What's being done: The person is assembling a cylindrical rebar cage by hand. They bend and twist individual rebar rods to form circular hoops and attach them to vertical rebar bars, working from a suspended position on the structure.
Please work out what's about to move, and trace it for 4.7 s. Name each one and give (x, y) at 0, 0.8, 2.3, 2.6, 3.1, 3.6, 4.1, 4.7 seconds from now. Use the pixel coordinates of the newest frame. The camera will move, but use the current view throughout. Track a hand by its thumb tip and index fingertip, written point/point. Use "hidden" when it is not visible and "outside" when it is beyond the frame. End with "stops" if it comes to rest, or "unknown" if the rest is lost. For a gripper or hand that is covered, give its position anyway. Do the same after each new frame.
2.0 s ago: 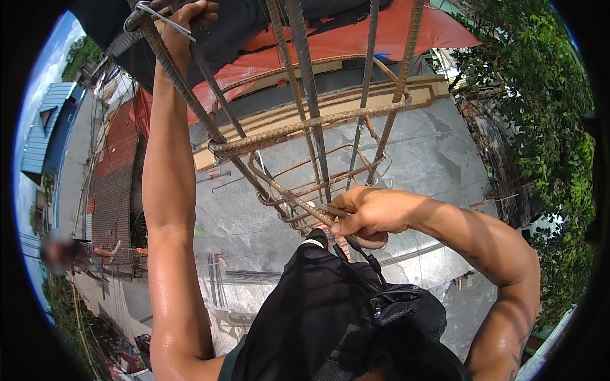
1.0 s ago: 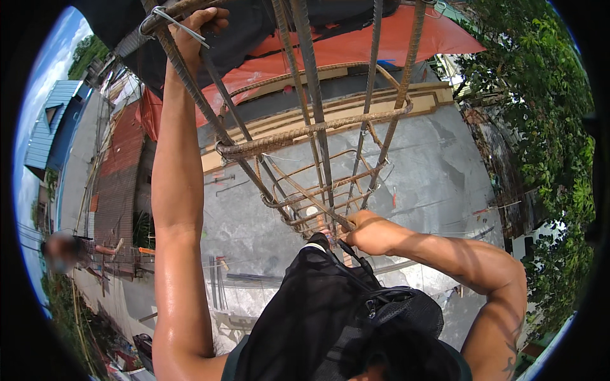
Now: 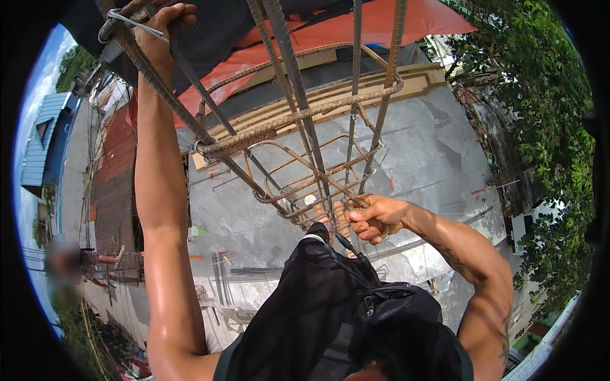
hooked rebar twisting tool: (317, 173) (306, 201) (311, 201) (312, 176) (323, 174) (310, 152) (287, 148) (305, 184)
right hand: (350, 213)/(355, 220) (327, 219)/(337, 223) (347, 231)/(349, 231) (348, 219)/(357, 209) (343, 223)/(337, 207) (347, 173)/(338, 163) (335, 179)/(339, 166) (340, 223)/(339, 205)

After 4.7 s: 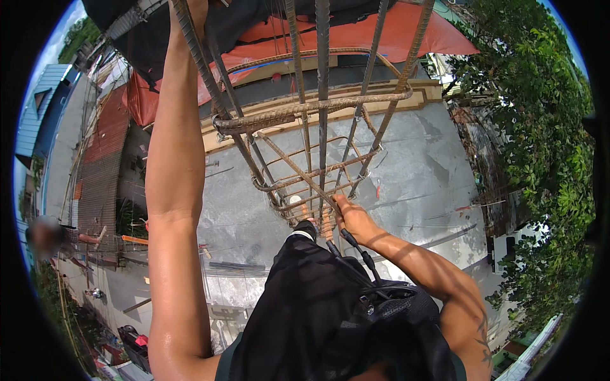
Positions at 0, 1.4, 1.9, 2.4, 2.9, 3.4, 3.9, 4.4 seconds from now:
hooked rebar twisting tool: (303, 176) (305, 169) (304, 158) (320, 172) (314, 195) (302, 191) (324, 189) (439, 108)
left hand: outside outside outside outside outside outside outside (221, 1)/(225, 3)
right hand: (333, 217)/(333, 200) (342, 191)/(354, 193) (353, 172)/(361, 155) (352, 188)/(359, 182) (345, 213)/(336, 215) (337, 217)/(337, 216) (368, 227)/(372, 218) (386, 149)/(377, 156)

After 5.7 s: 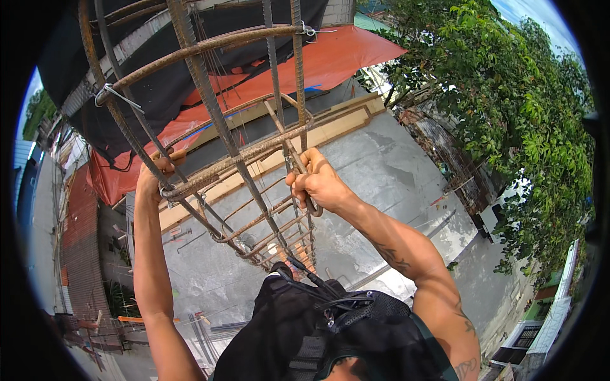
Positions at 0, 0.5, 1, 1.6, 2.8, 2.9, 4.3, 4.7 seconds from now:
hooked rebar twisting tool: (291, 150) (285, 141) (274, 180) (265, 170) (271, 172) (272, 173) (266, 182) (268, 185)
left hand: (166, 167)/(175, 151) (168, 161)/(176, 149) (193, 222)/(195, 221) (256, 231)/(251, 229) (235, 262)/(236, 270) (231, 269)/(234, 277) (265, 213)/(270, 228) (273, 215)/(274, 224)
right hand: (296, 184)/(302, 172) (310, 193)/(305, 167) (298, 210)/(293, 189) (292, 215)/(289, 190) (294, 208)/(293, 189) (295, 208)/(293, 190) (294, 208)/(290, 192) (309, 219)/(302, 199)

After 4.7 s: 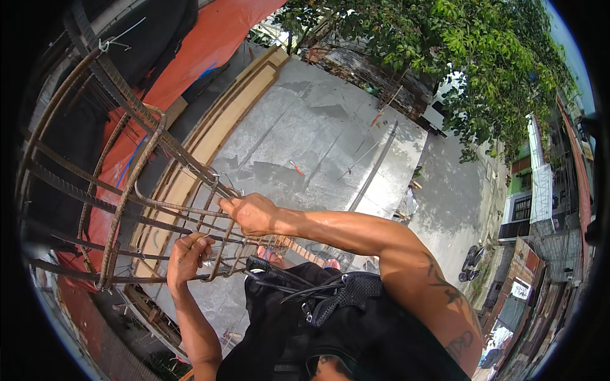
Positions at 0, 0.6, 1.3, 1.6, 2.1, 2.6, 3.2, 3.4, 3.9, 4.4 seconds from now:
hooked rebar twisting tool: (183, 209) (214, 198) (223, 197) (215, 183) (270, 176) (285, 231) (277, 150) (265, 154) (273, 148) (267, 87)
left hand: (203, 238)/(211, 244) (243, 224)/(239, 238) (210, 223)/(229, 214) (223, 227)/(250, 223) (281, 231)/(276, 224) (286, 248)/(282, 241) (254, 222)/(261, 226) (217, 214)/(228, 213) (164, 146)/(180, 148) (164, 155)/(181, 159)
right hand: (241, 219)/(224, 203) (259, 240)/(257, 220) (254, 239)/(254, 231) (256, 236)/(255, 228) (290, 224)/(294, 216) (293, 250)/(297, 246) (281, 194)/(278, 207) (288, 193)/(289, 190) (299, 199)/(299, 202) (341, 125)/(337, 112)

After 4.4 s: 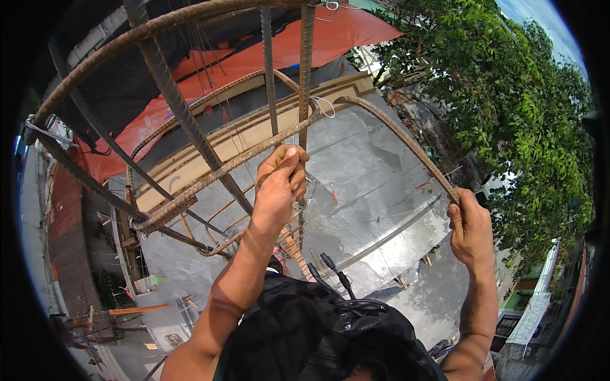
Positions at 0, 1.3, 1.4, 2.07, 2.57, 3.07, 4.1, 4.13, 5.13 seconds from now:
hooked rebar twisting tool: (410, 143) (394, 155) (391, 157) (395, 147) (389, 154) (377, 168) (343, 194) (346, 193) (421, 86)
left hand: (293, 146)/(307, 159) (335, 119)/(349, 114) (332, 119)/(346, 117) (330, 112)/(343, 109) (339, 143)/(343, 104) (349, 131)/(351, 104) (317, 121)/(302, 107) (317, 120)/(302, 106) (331, 121)/(307, 97)
right hand: (449, 207)/(451, 196) (443, 223)/(455, 218) (437, 224)/(448, 220) (437, 194)/(449, 191) (437, 187)/(438, 176) (418, 202)/(408, 206) (355, 226)/(363, 235) (359, 225)/(368, 233) (500, 102)/(506, 91)

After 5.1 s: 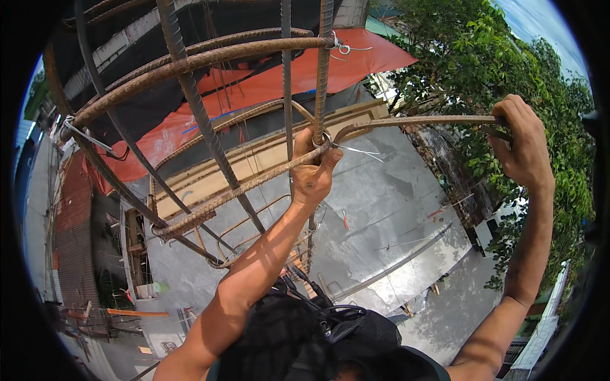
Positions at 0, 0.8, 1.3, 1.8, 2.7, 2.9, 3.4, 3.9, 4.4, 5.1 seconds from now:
hooked rebar twisting tool: (424, 120) (392, 206) (373, 177) (363, 176) (446, 149) (436, 164) (403, 196) (356, 218) (362, 162) (365, 192)
left hand: (341, 152)/(321, 128) (343, 160)/(318, 128) (337, 151)/(315, 123) (310, 154)/(311, 135) (339, 154)/(319, 142) (334, 155)/(322, 143) (324, 160)/(321, 141) (347, 159)/(327, 146) (341, 148)/(326, 144) (344, 159)/(332, 137)
right hand: (498, 131)/(503, 121) (438, 249)/(444, 236) (412, 210)/(418, 205) (398, 207)/(404, 206) (527, 203)/(523, 166) (513, 239)/(480, 205) (446, 265)/(457, 256) (377, 266)/(380, 261) (389, 182)/(397, 180) (384, 223)/(390, 228)

